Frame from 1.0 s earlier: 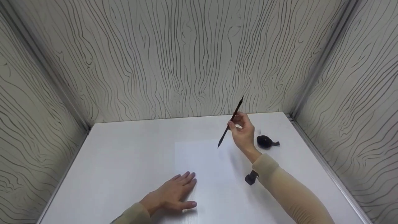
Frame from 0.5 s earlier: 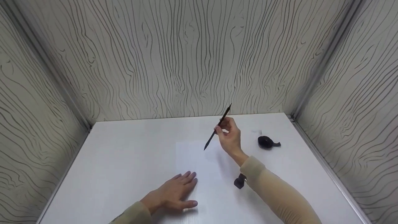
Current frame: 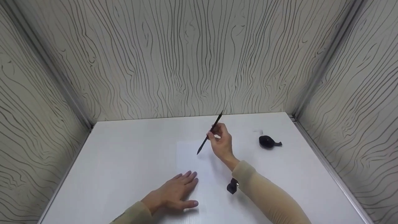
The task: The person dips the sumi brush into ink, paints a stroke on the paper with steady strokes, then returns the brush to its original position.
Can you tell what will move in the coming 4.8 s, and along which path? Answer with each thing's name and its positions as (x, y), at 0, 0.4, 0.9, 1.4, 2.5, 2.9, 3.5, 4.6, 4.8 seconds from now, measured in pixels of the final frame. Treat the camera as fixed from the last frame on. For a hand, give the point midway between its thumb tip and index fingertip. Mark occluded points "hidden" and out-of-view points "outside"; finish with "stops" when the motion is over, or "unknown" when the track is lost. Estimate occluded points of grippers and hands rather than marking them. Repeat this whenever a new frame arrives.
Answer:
black sumi brush: (210, 133) (209, 136) (211, 137) (213, 137) (224, 136) (227, 135) (229, 135) (232, 135) (235, 132)
right hand: (214, 135) (213, 138) (214, 140) (216, 140) (226, 138) (229, 139) (233, 138) (235, 137) (238, 134)

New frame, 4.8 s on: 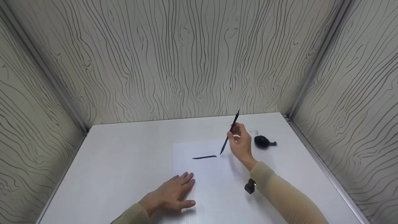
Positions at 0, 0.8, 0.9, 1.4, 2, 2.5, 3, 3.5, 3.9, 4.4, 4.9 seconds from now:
black sumi brush: (230, 133) (258, 120) (262, 120) (270, 121) (274, 132) (275, 140) (278, 148) (278, 155) (277, 157) (279, 160) (278, 163)
right hand: (233, 134) (261, 123) (265, 123) (273, 127) (277, 137) (280, 145) (284, 153) (283, 159) (281, 162) (282, 165) (282, 169)

